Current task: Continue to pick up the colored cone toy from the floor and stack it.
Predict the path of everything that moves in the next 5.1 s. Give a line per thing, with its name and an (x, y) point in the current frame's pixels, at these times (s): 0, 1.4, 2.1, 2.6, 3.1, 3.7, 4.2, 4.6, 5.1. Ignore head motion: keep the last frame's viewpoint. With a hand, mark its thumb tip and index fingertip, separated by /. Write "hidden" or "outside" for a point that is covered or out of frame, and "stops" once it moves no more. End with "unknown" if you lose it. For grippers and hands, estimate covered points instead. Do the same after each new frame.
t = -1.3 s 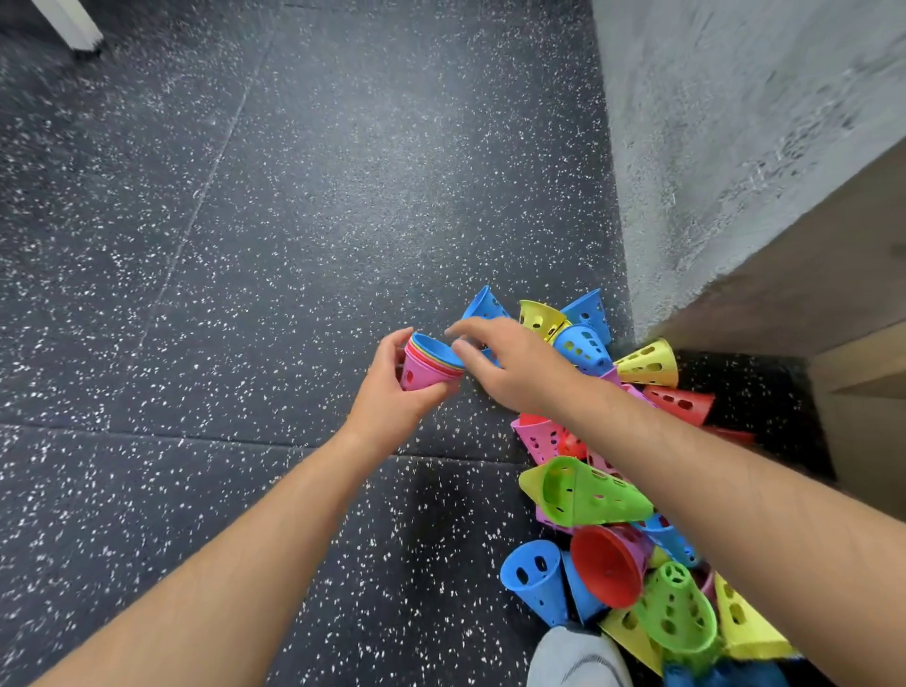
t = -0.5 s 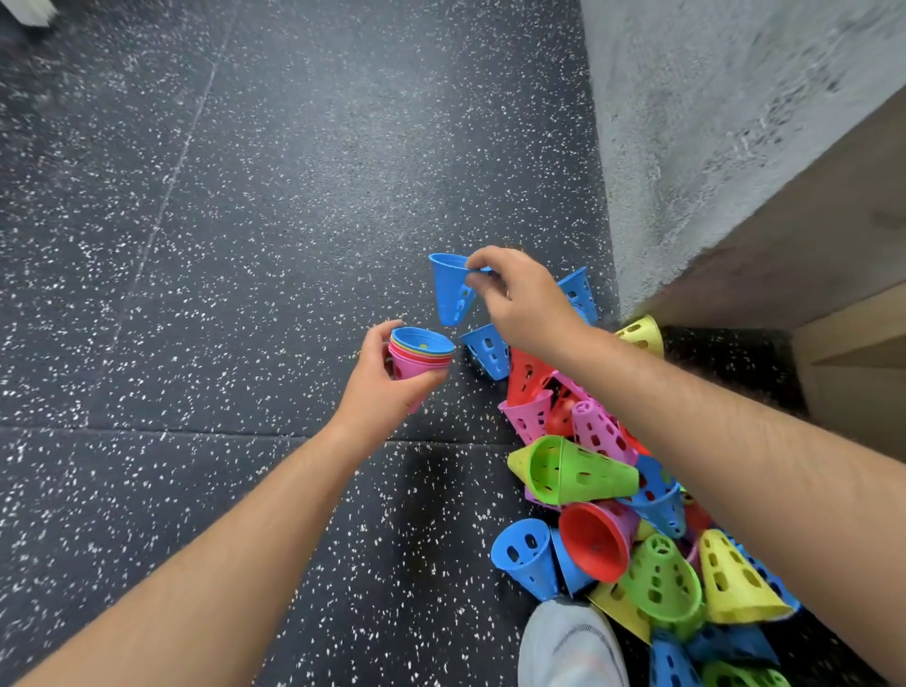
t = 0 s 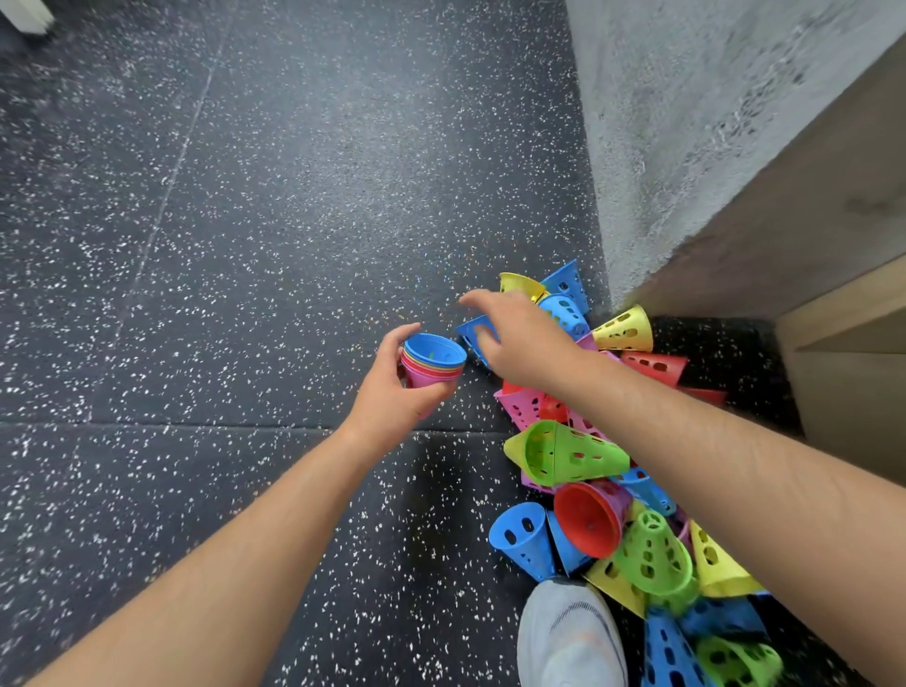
stack of multicolored cones: (432, 363) (498, 376) (509, 366) (492, 368) (474, 374) (464, 374) stops
blue cone: (476, 337) (505, 363) hidden hidden hidden hidden hidden hidden hidden
pink cone: hidden (571, 361) (514, 350) (498, 357) (477, 363) hidden hidden hidden hidden
blue cone: (565, 314) (565, 314) (565, 314) (564, 326) (546, 308) (467, 362) (470, 364) (464, 364) hidden
red cone: (522, 361) (522, 361) (522, 361) (522, 361) (522, 361) (522, 361) (503, 351) (482, 326) (470, 358)
left hand: (451, 384)/(422, 327) (516, 402)/(493, 336) (541, 393)/(496, 314) (528, 385)/(492, 332) (503, 392)/(464, 337) (487, 394)/(449, 340) (494, 396)/(466, 363) stops
right hand: (477, 326)/(462, 298) (570, 361)/(567, 337) (541, 354)/(529, 346) (553, 333)/(582, 289) (535, 328)/(559, 292) (471, 384)/(487, 344) (516, 345)/(514, 340) (505, 322)/(497, 316) (545, 319)/(568, 296)

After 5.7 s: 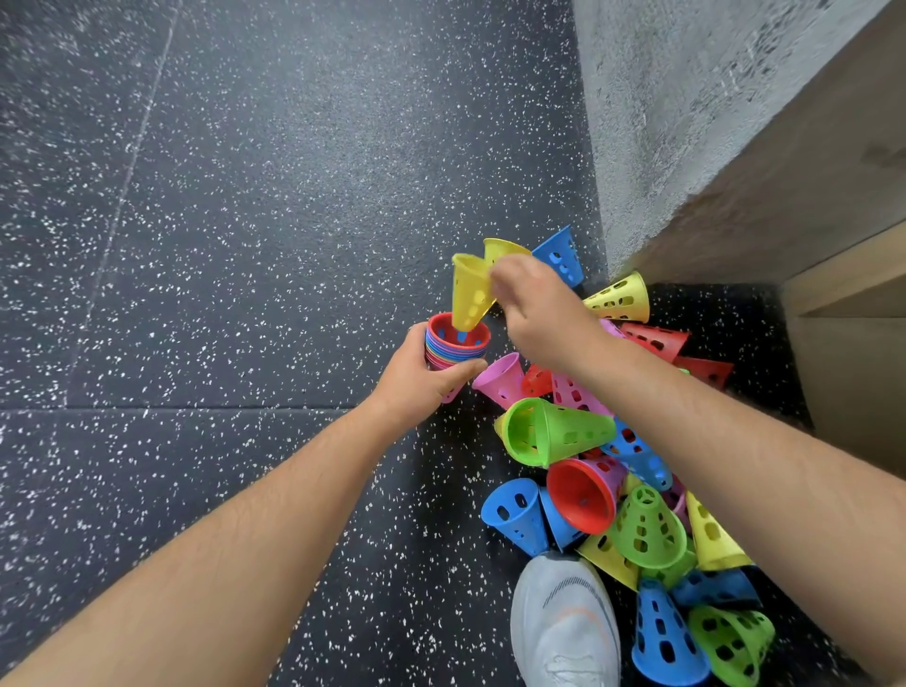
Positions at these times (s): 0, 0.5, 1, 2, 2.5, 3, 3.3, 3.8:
stack of multicolored cones: (456, 348) (455, 344) (454, 344) (459, 345) (464, 353) (450, 379) (459, 384) (476, 422)
yellow cone: (471, 289) (458, 329) (458, 327) hidden hidden hidden hidden hidden
yellow cone: (503, 251) (495, 266) (477, 254) (464, 329) hidden hidden hidden hidden
blue cone: (559, 256) (559, 256) (547, 263) (525, 276) (473, 335) (456, 367) (466, 373) hidden
pink cone: (500, 380) (500, 380) (500, 380) (500, 380) (500, 380) (503, 370) (487, 308) (478, 395)
green cone: (527, 431) (527, 431) (527, 431) (527, 431) (527, 431) (527, 431) (527, 431) (550, 431)
left hand: (481, 368)/(453, 335) (480, 365)/(451, 334) (479, 364)/(452, 336) (483, 367)/(457, 336) (484, 378)/(462, 340) (477, 413)/(445, 373) (483, 418)/(453, 372) (492, 458)/(476, 403)
right hand: (501, 293)/(492, 291) (496, 268)/(507, 227) (498, 248)/(496, 244) (511, 287)/(538, 272) (466, 365)/(486, 319) (497, 362)/(494, 363) (510, 312)/(507, 310) (554, 430)/(536, 397)

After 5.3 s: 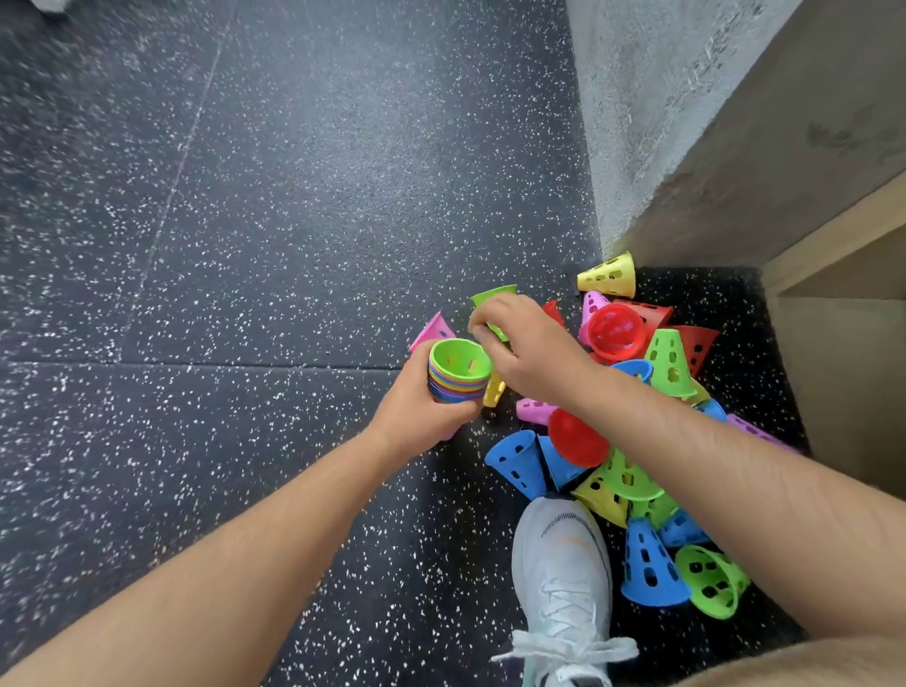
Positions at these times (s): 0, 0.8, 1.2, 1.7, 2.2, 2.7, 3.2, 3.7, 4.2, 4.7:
stack of multicolored cones: (457, 375) (420, 385) (364, 409) (377, 441) (440, 370) (441, 354) (474, 347) stops
green cone: (460, 358) (420, 356) hidden hidden hidden hidden hidden hidden hidden hidden
green cone: (494, 300) (500, 303) (503, 304) (503, 304) (503, 304) (495, 308) (479, 327) (471, 326) hidden hidden
pink cone: (432, 333) (418, 310) (357, 385) (372, 421) hidden hidden hidden hidden hidden hidden
red cone: (514, 332) (514, 332) (514, 332) (426, 363) (438, 345) (444, 335) hidden hidden hidden hidden
yellow cone: (494, 390) (494, 390) (494, 390) (494, 390) (494, 390) (494, 390) (494, 390) (510, 349) (473, 324) (476, 323)
red cone: (552, 313) (552, 313) (552, 313) (552, 313) (552, 313) (552, 313) (552, 313) (552, 313) (552, 313) (535, 333)
left hand: (473, 406)/(459, 362) (445, 400)/(417, 361) (397, 426)/(360, 383) (407, 463)/(370, 417) (472, 398)/(424, 331) (463, 378)/(429, 315) (495, 378)/(469, 299) (482, 378)/(465, 312) (486, 383)/(452, 300) (484, 378)/(465, 321)
right hand: (479, 332)/(474, 332) (448, 291)/(438, 291) (427, 372)/(416, 345) (445, 356)/(437, 354) (464, 342)/(457, 306) (504, 293)/(506, 291) (498, 321)/(495, 317) (519, 339)/(526, 344) (487, 331)/(486, 315) (534, 328)/(539, 317)

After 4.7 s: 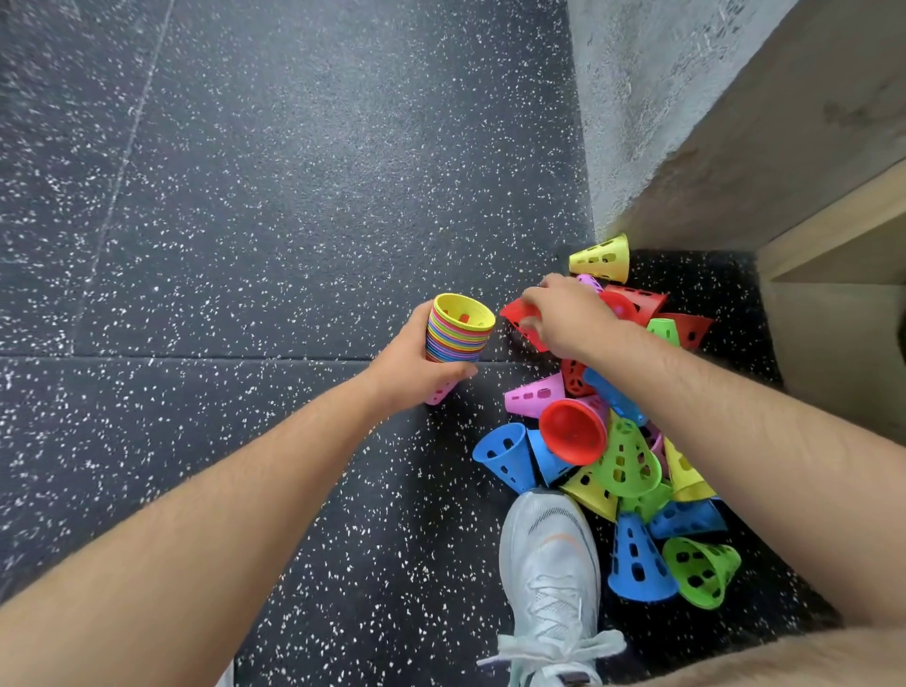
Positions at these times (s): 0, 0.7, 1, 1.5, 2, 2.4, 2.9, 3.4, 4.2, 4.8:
stack of multicolored cones: (457, 336) (481, 329) (527, 299) (537, 294) (542, 300) (543, 300) (537, 299) (545, 304) (548, 303) (564, 329)
red cone: (524, 320) (490, 307) (538, 279) (549, 275) hidden hidden hidden hidden hidden hidden
yellow cone: (602, 259) (602, 259) (599, 256) (578, 235) (551, 281) (552, 282) hidden hidden hidden hidden
nested red and pink cones: (616, 305) (616, 305) (616, 305) (616, 305) (606, 317) (627, 264) (609, 240) (568, 280) (568, 285) hidden
red cone: (646, 303) (646, 303) (646, 303) (646, 303) (646, 303) (646, 303) (646, 303) (642, 288) (636, 260) (595, 320)
left hand: (471, 371)/(451, 310) (494, 368)/(479, 308) (540, 339)/(526, 281) (548, 334)/(534, 279) (546, 343)/(541, 282) (551, 344)/(541, 283) (540, 339)/(534, 282) (543, 350)/(541, 288) (541, 348)/(544, 288) (557, 376)/(564, 304)
right hand: (523, 316)/(529, 304) (544, 275)/(545, 260) (624, 260)/(646, 248) (624, 240)/(616, 240) (612, 300)/(618, 282) (653, 251)/(641, 245) (627, 249)/(609, 248) (582, 269)/(575, 269) (628, 266)/(639, 245) (635, 294)/(622, 279)

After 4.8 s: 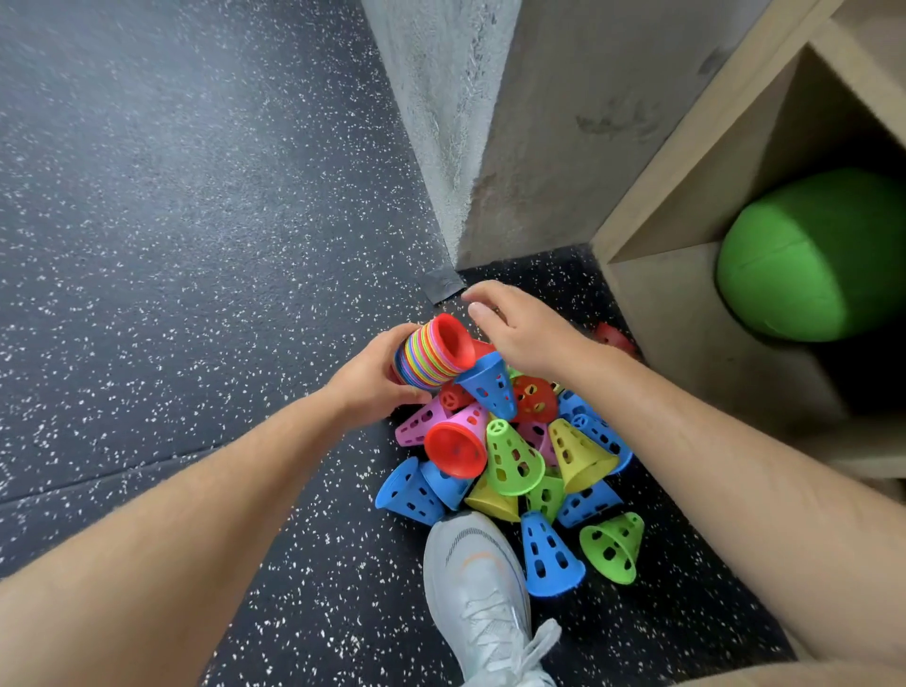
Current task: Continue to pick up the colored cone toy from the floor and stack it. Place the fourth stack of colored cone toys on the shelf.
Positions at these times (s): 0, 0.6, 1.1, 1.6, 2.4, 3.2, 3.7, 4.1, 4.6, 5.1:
stack of multicolored cones: (429, 356) (422, 361) (458, 366) (537, 357) (518, 340) (411, 409) (387, 407) (429, 311) hidden hidden
blue cone: (490, 384) (503, 362) (486, 348) (571, 341) hidden hidden hidden hidden hidden hidden
red cone: (613, 339) (613, 339) (613, 339) (597, 357) (517, 304) (425, 360) hidden hidden hidden hidden
nested red and pink cones: (457, 443) (457, 443) (457, 443) (457, 443) (457, 443) (457, 434) (443, 343) (463, 262) hidden hidden
left hand: (431, 402)/(426, 332) (422, 412)/(414, 348) (463, 418)/(455, 351) (531, 406)/(531, 337) (535, 398)/(508, 328) (428, 464)/(407, 396) (406, 459)/(388, 392) (430, 385)/(415, 291) unknown
right hand: (473, 310)/(463, 299) (514, 346)/(514, 351) (540, 322)/(525, 302) (632, 370)/(634, 368) (591, 348)/(581, 335) (448, 469)/(457, 417) (457, 346)/(461, 308) (465, 267)/(454, 238) unknown

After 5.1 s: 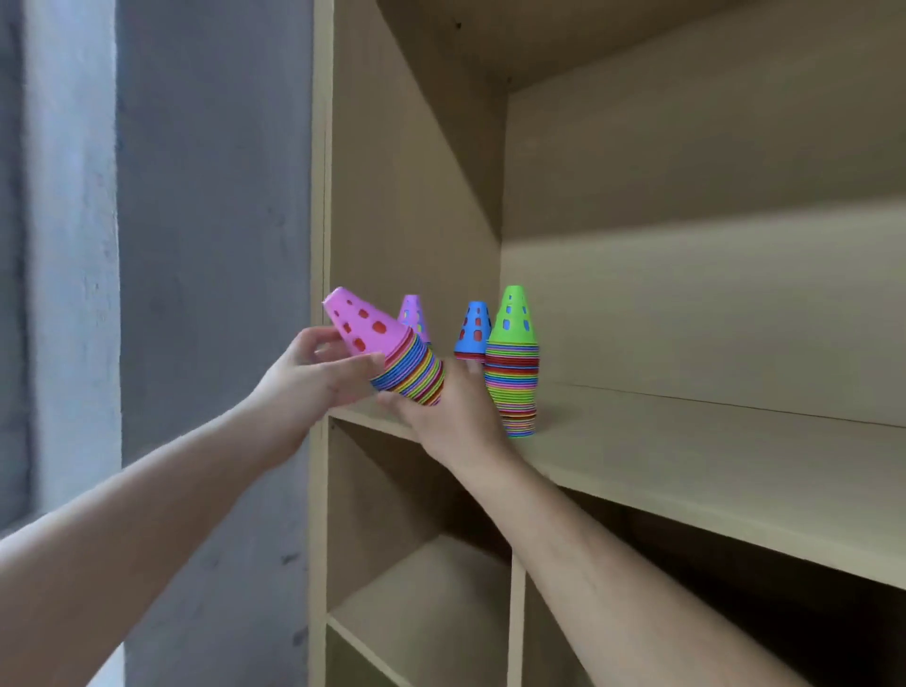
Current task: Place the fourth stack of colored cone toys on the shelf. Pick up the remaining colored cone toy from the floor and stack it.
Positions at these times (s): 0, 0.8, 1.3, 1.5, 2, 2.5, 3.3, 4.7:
stack of multicolored cones: (389, 350) (431, 363) hidden hidden hidden hidden hidden hidden
left hand: (388, 362)/(362, 338) (392, 414)/(408, 372) outside outside outside outside outside outside
right hand: (376, 392)/(419, 371) (421, 414)/(433, 353) outside outside outside outside outside outside

